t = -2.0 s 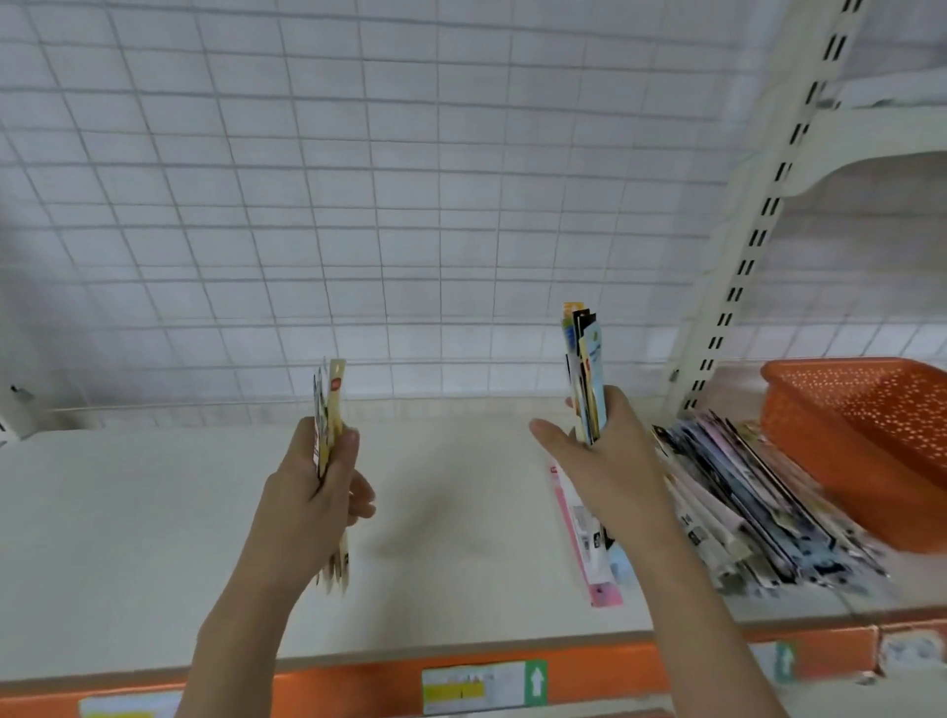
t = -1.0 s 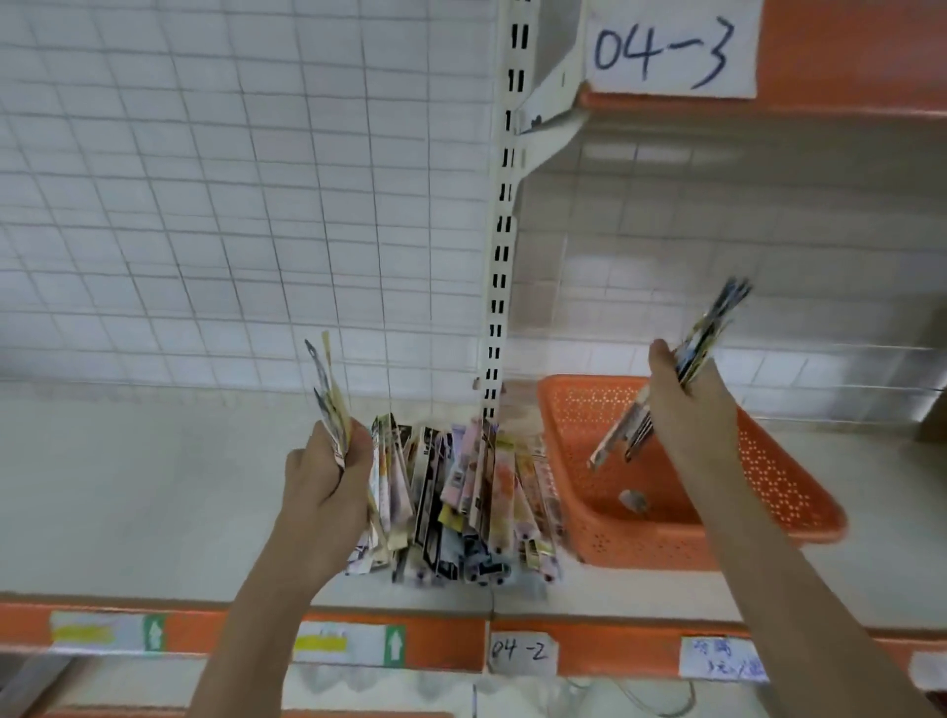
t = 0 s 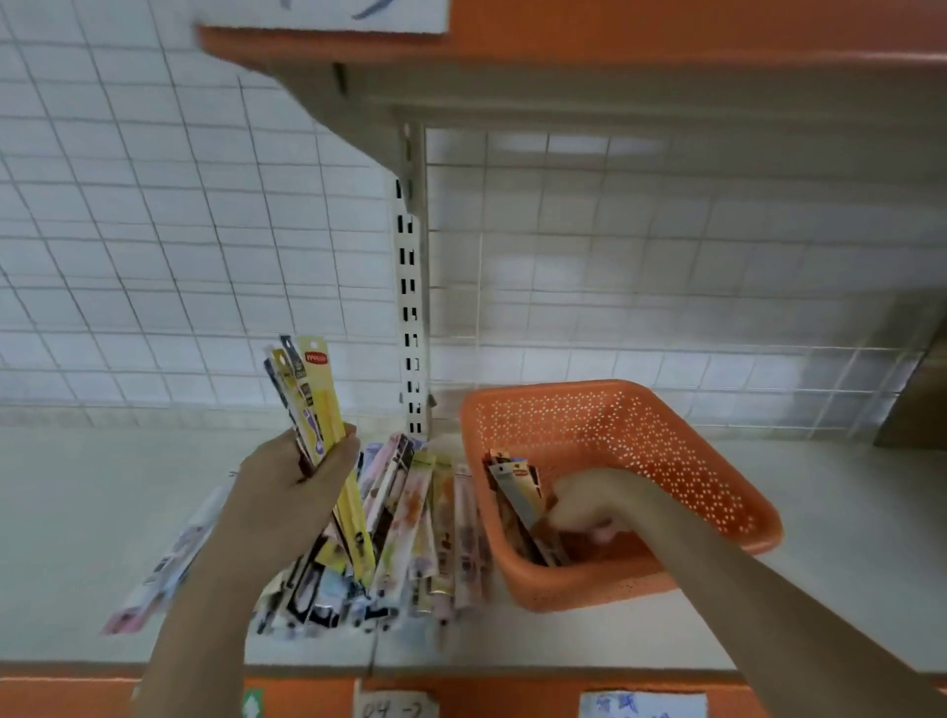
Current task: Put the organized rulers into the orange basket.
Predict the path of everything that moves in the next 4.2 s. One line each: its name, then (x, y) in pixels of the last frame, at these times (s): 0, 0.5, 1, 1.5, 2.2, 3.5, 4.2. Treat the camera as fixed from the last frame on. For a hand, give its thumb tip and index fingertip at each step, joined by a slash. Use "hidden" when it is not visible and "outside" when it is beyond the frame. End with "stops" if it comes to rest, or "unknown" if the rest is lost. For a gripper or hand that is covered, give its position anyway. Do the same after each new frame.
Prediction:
thin bunch of yellow and white packaged rulers: (326, 452) (551, 476) (546, 516) (523, 503) stops
small bunch of blue and black packaged rulers: (524, 511) (545, 522) stops
bunch of green, black and white packaged rulers: hidden hidden hidden hidden (264, 528) (262, 505) (250, 488)
bunch of pink and pale blue packaged rulers: hidden hidden hidden hidden (365, 522) (380, 504) (392, 511)
left hand: (351, 428)/(342, 475) (572, 438)/(536, 403) (574, 479)/(539, 457) (493, 475)/(497, 474) (162, 512)/(159, 500) (288, 522)/(258, 490) (269, 501)/(241, 469)
right hand: (534, 533)/(539, 531) (654, 456)/(644, 444) (655, 468)/(641, 458) (630, 465)/(620, 454) (356, 476)/(391, 463) (357, 503)/(405, 447) (366, 508)/(408, 449)

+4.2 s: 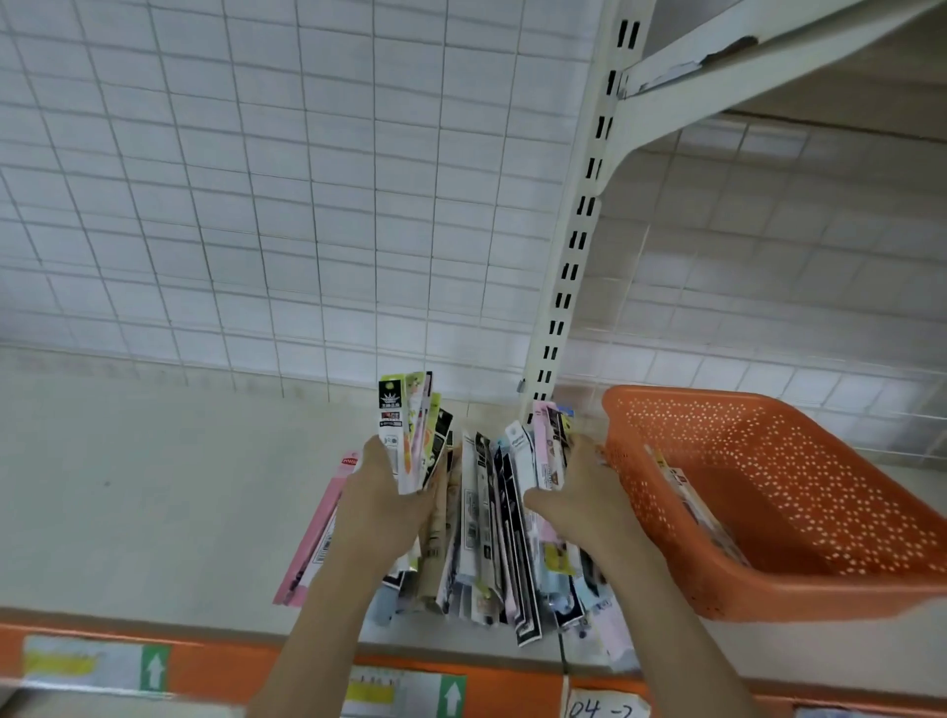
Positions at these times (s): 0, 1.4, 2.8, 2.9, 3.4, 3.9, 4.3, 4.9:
bunch of green, black and white packaged rulers: (410, 466) (611, 366) (698, 502) (721, 503) (690, 495) stops
bunch of pink and pale blue packaged rulers: (555, 503) (794, 418) (767, 513) stops
bunch of pastel multicolored packaged rulers: hidden (416, 522) (416, 522) (416, 522) (416, 522) (416, 522) (409, 514) (440, 521)
bunch of black, blue and purple packaged rulers: hidden (550, 537) (550, 537) (550, 537) (550, 537) (550, 537) (531, 529) (535, 535)
left hand: (429, 481)/(389, 446) (614, 391)/(608, 364) (716, 494)/(662, 465) (731, 460)/(686, 459) (439, 490)/(455, 497) (355, 489)/(308, 474) (398, 477)/(341, 453) (497, 537)/(402, 441)
right hand: (528, 497)/(559, 440) (769, 406)/(819, 343) (805, 483)/(789, 481) (806, 469)/(787, 470) (665, 439)/(642, 435) (522, 495)/(570, 459) (527, 478)/(564, 457) (517, 516)/(539, 465)

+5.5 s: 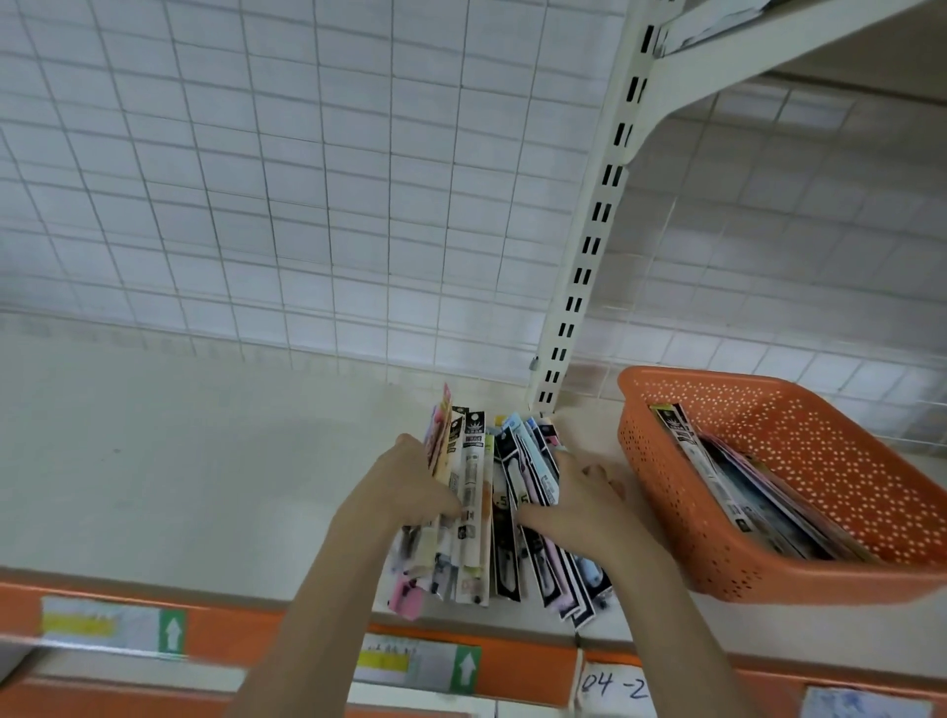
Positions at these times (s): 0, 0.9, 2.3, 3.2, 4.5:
bunch of pastel multicolored packaged rulers: (448, 500) (467, 494) (443, 461) (626, 363) (769, 460)
bunch of black, blue and purple packaged rulers: (545, 511) (580, 503) (562, 487) (873, 350) (835, 482)
left hand: (452, 508)/(423, 464) (485, 510)/(423, 424) (433, 478)/(419, 447) (623, 380)/(596, 343) (760, 487)/(713, 403)
right hand: (512, 506)/(548, 440) (562, 508)/(589, 444) (551, 496)/(581, 456) (822, 356)/(856, 318) (900, 451)/(871, 438)

